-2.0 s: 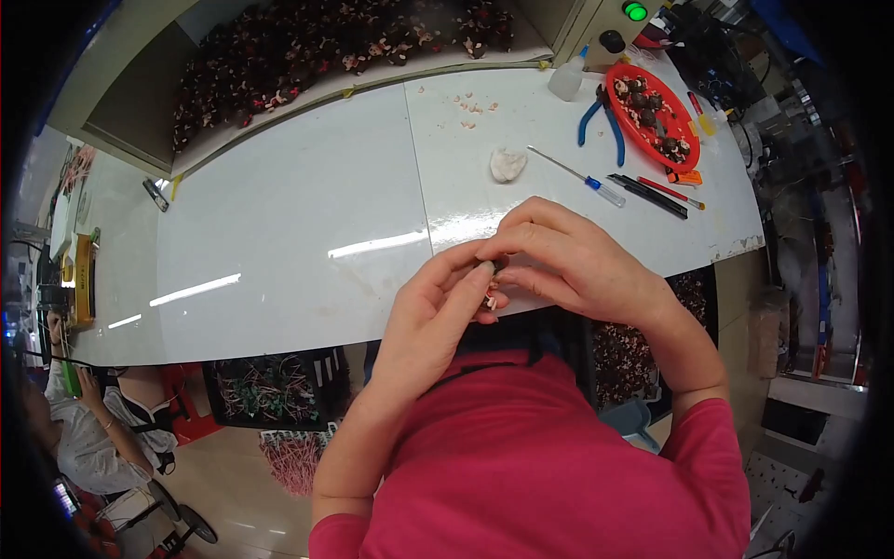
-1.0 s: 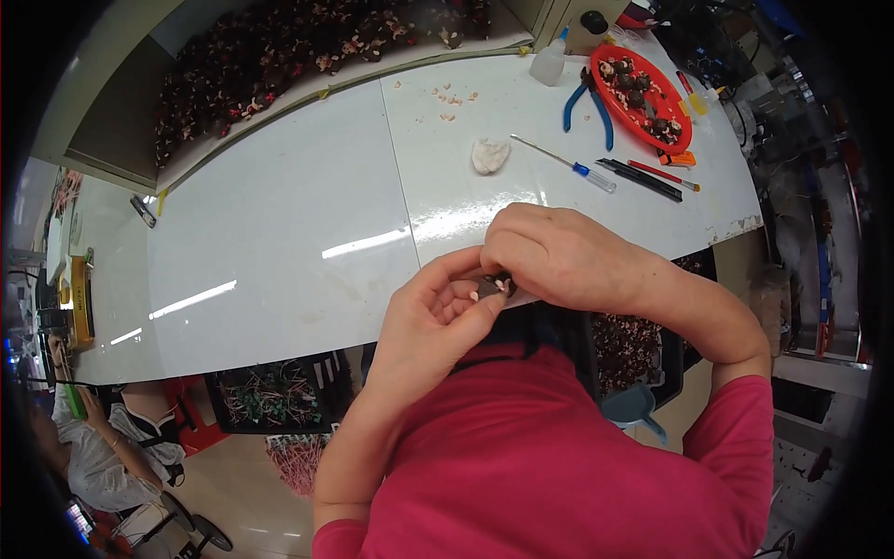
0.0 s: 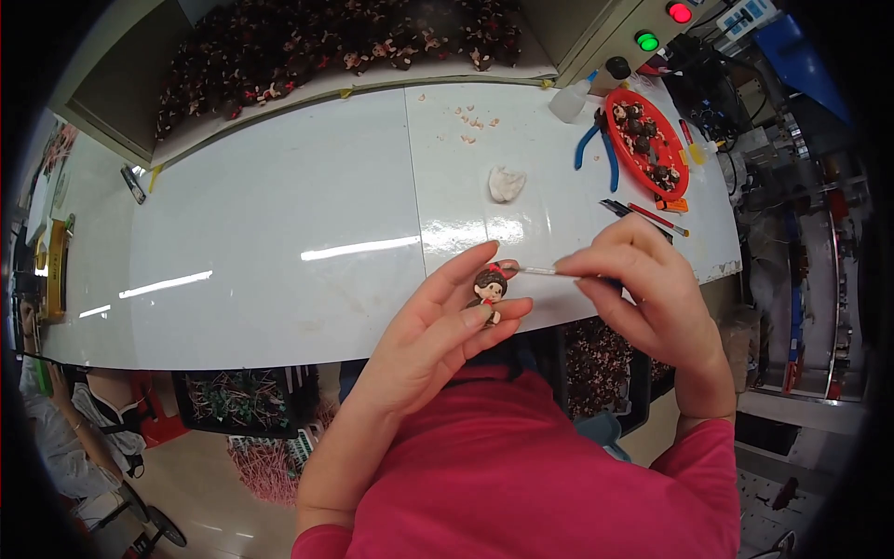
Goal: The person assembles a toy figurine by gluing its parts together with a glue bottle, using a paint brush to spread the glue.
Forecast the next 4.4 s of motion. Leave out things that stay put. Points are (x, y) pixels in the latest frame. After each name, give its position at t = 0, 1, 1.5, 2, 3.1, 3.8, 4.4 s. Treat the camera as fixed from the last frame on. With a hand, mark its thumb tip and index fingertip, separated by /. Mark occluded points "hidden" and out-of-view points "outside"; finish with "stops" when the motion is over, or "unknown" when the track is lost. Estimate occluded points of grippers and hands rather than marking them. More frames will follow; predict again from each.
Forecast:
small dark-haired toy figurine: (490, 289) (467, 295) (498, 297) (505, 309) (488, 341) (516, 361) (492, 353)
blue and clear handled screwdriver: (553, 273) (512, 288) (537, 285) (543, 297) (515, 335) (560, 358) (527, 342)
left hand: (483, 306)/(491, 247) (478, 316)/(472, 248) (516, 317)/(507, 262) (525, 331)/(514, 277) (540, 349)/(503, 314) (566, 374)/(537, 337) (546, 373)/(521, 324)
right hand: (590, 279)/(574, 260) (552, 298)/(535, 282) (580, 295)/(573, 284) (568, 310)/(567, 296) (535, 346)/(525, 332) (574, 361)/(568, 349) (549, 345)/(539, 337)

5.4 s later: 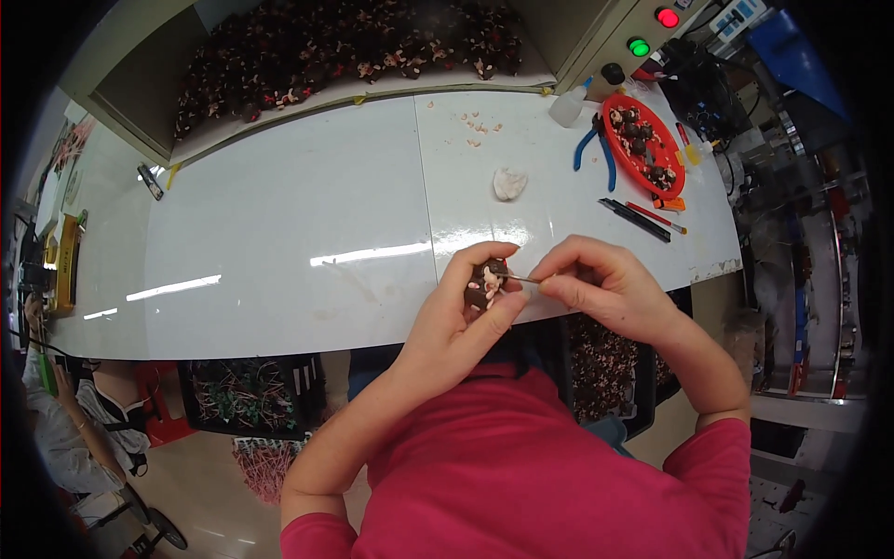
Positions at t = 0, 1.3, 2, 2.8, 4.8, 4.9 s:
small dark-haired toy figurine: (485, 284) (525, 279) (519, 279) (533, 284) stops
blue and clear handled screwdriver: (532, 281) (567, 267) (554, 271) (572, 271) (592, 269) (593, 282)
left hand: (525, 296)/(507, 253) (562, 301)/(541, 264) (552, 298)/(528, 261) (563, 302)/(541, 263) (563, 301)/(548, 251) (569, 306)/(551, 254)
right hand: (550, 287)/(541, 280) (613, 283)/(604, 265) (599, 298)/(578, 271) (614, 295)/(604, 278) (631, 283)/(626, 264) (631, 294)/(622, 277)

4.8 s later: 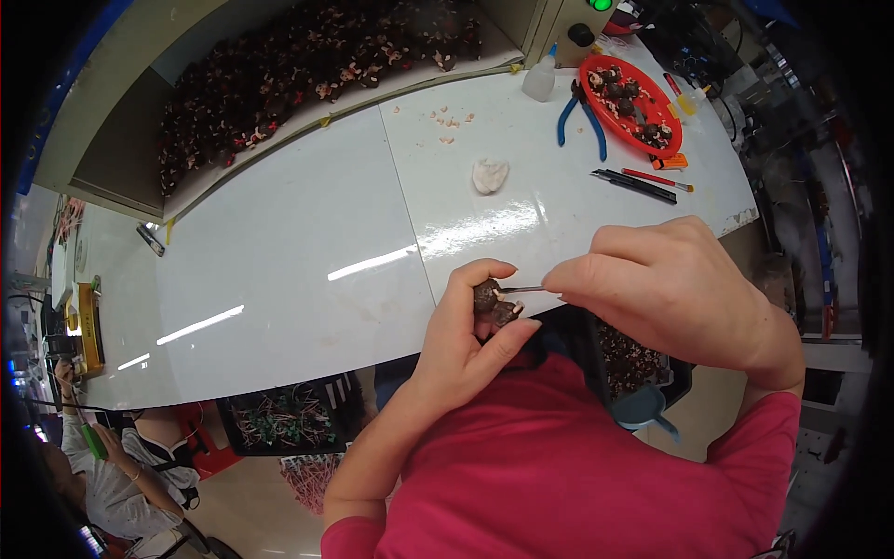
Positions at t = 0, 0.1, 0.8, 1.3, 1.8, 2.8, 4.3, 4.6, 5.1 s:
small dark-haired toy figurine: (493, 303) (495, 302) (486, 302) (474, 303) (516, 282) (532, 298) (483, 310) (485, 304) (467, 264)
blue and clear handled screwdriver: (539, 289) (543, 302) (524, 296) (508, 303) (541, 291) (529, 313) (508, 314) (508, 311) (551, 242)
left hand: (525, 319)/(501, 266) (533, 323)/(505, 268) (525, 301)/(490, 288) (517, 293)/(490, 270) (543, 302)/(523, 248) (511, 261)/(545, 277) (470, 269)/(508, 298) (472, 265)/(508, 292) (451, 231)/(487, 234)
right hand: (592, 297)/(578, 279) (594, 309)/(576, 295) (572, 321)/(566, 307) (561, 324)/(551, 306) (588, 301)/(589, 300) (606, 333)/(617, 330) (560, 335)/(570, 332) (560, 325)/(569, 321) (659, 296)/(663, 288)

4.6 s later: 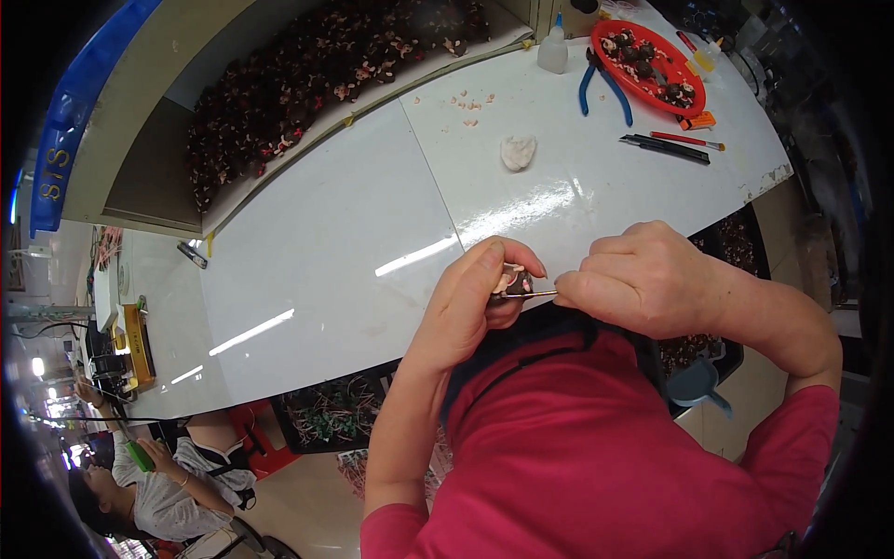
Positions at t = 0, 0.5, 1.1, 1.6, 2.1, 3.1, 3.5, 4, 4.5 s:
small dark-haired toy figurine: (511, 284) (486, 244) (564, 213) (549, 227) (550, 238) (575, 226) (592, 221) (599, 208) (597, 212)
blue and clear handled screwdriver: (549, 293) (604, 207) (642, 134) stops
left hand: (493, 245)/(535, 270) (464, 211)/(504, 211) (544, 208)/(550, 200) (561, 240)/(541, 195) (562, 258)/(532, 204) (558, 217)/(562, 208) (579, 209)/(575, 201) (614, 211)/(579, 188) (616, 226)/(575, 187)
right hand: (590, 299)/(599, 294) (691, 259)/(694, 250) (621, 189)/(617, 149) (556, 263)/(565, 222) (556, 244)/(546, 203) (580, 236)/(584, 188) (593, 230)/(605, 190) (602, 219)/(624, 192) (599, 221)/(624, 192)

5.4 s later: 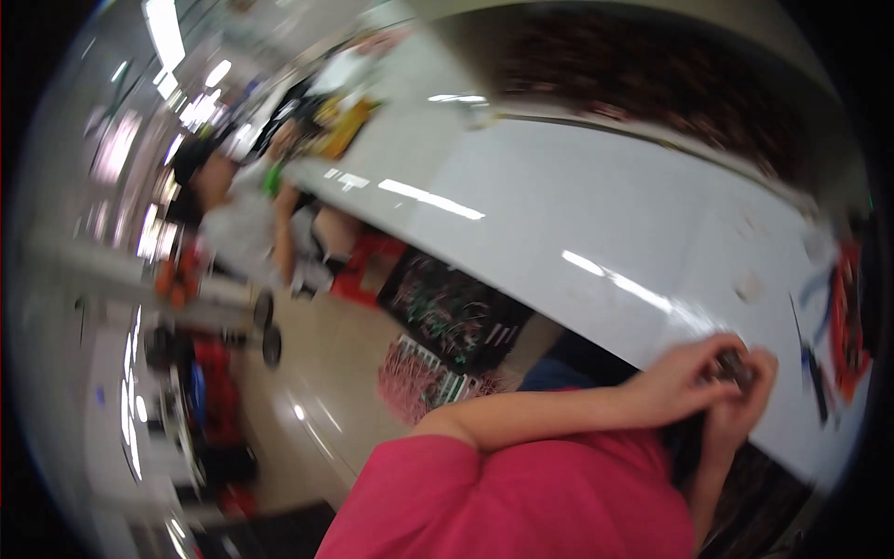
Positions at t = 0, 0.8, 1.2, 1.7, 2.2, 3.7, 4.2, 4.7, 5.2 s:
small dark-haired toy figurine: (732, 369) (719, 357) (724, 357) (724, 358) (716, 367) (710, 376) (670, 328) (656, 330) (663, 332)
translucent glue bottle with blue nozzle: (814, 245) (814, 245) (814, 245) (814, 245) (814, 245) (814, 245) (814, 245) (826, 263) (742, 390)
left hand: (728, 395)/(739, 350) (715, 388)/(720, 346) (717, 392)/(722, 352) (715, 397)/(717, 362) (707, 397)/(708, 352) (707, 390)/(718, 348) (672, 358)/(689, 306) (658, 365)/(674, 303) (664, 369)/(684, 308)
right hand: (716, 374)/(744, 360) (709, 356)/(734, 357) (717, 355)/(741, 353) (720, 352)/(746, 344) (711, 363)/(735, 362) (693, 374)/(720, 368) (817, 267)/(845, 251) (806, 268)/(815, 256) (710, 403)/(752, 372)

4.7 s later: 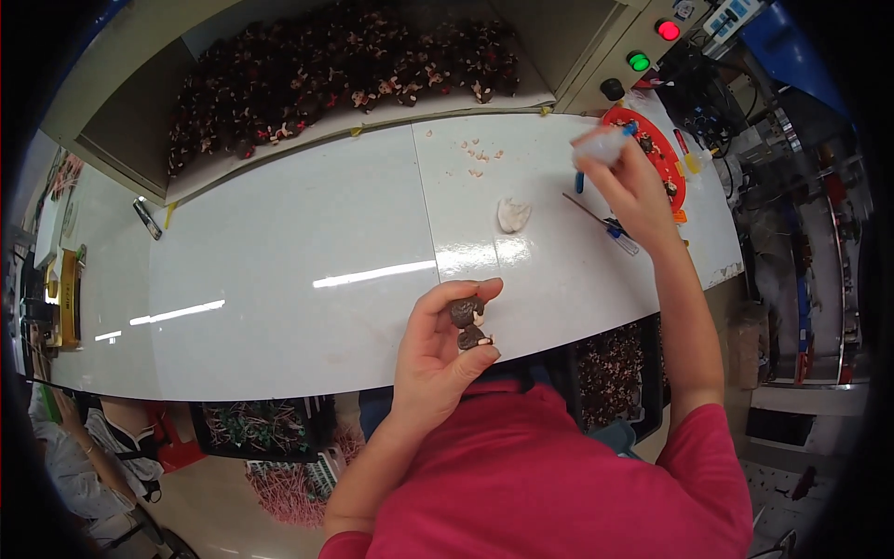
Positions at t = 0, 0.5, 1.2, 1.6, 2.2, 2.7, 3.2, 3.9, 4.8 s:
small dark-haired toy figurine: (469, 323) (477, 319) (475, 318) (469, 319) (480, 321) (488, 326) (492, 331) (501, 318) (539, 304)
translucent glue bottle with blue nozzle: (602, 145) (594, 302) (580, 296) (573, 299) (583, 309) (580, 320) (579, 324) (612, 154) (628, 143)
left hand: (498, 351)/(469, 285) (506, 349)/(482, 281) (503, 347)/(480, 282) (496, 348)/(477, 284) (506, 350)/(481, 285) (514, 355)/(488, 295) (514, 350)/(492, 297) (524, 336)/(505, 297) (549, 318)/(518, 267)
right hand: (585, 161)/(587, 146) (576, 339)/(598, 284) (565, 337)/(588, 277) (562, 335)/(585, 280) (564, 348)/(584, 296) (564, 354)/(587, 306) (564, 354)/(588, 307) (600, 171)/(603, 156) (540, 316)/(550, 270)

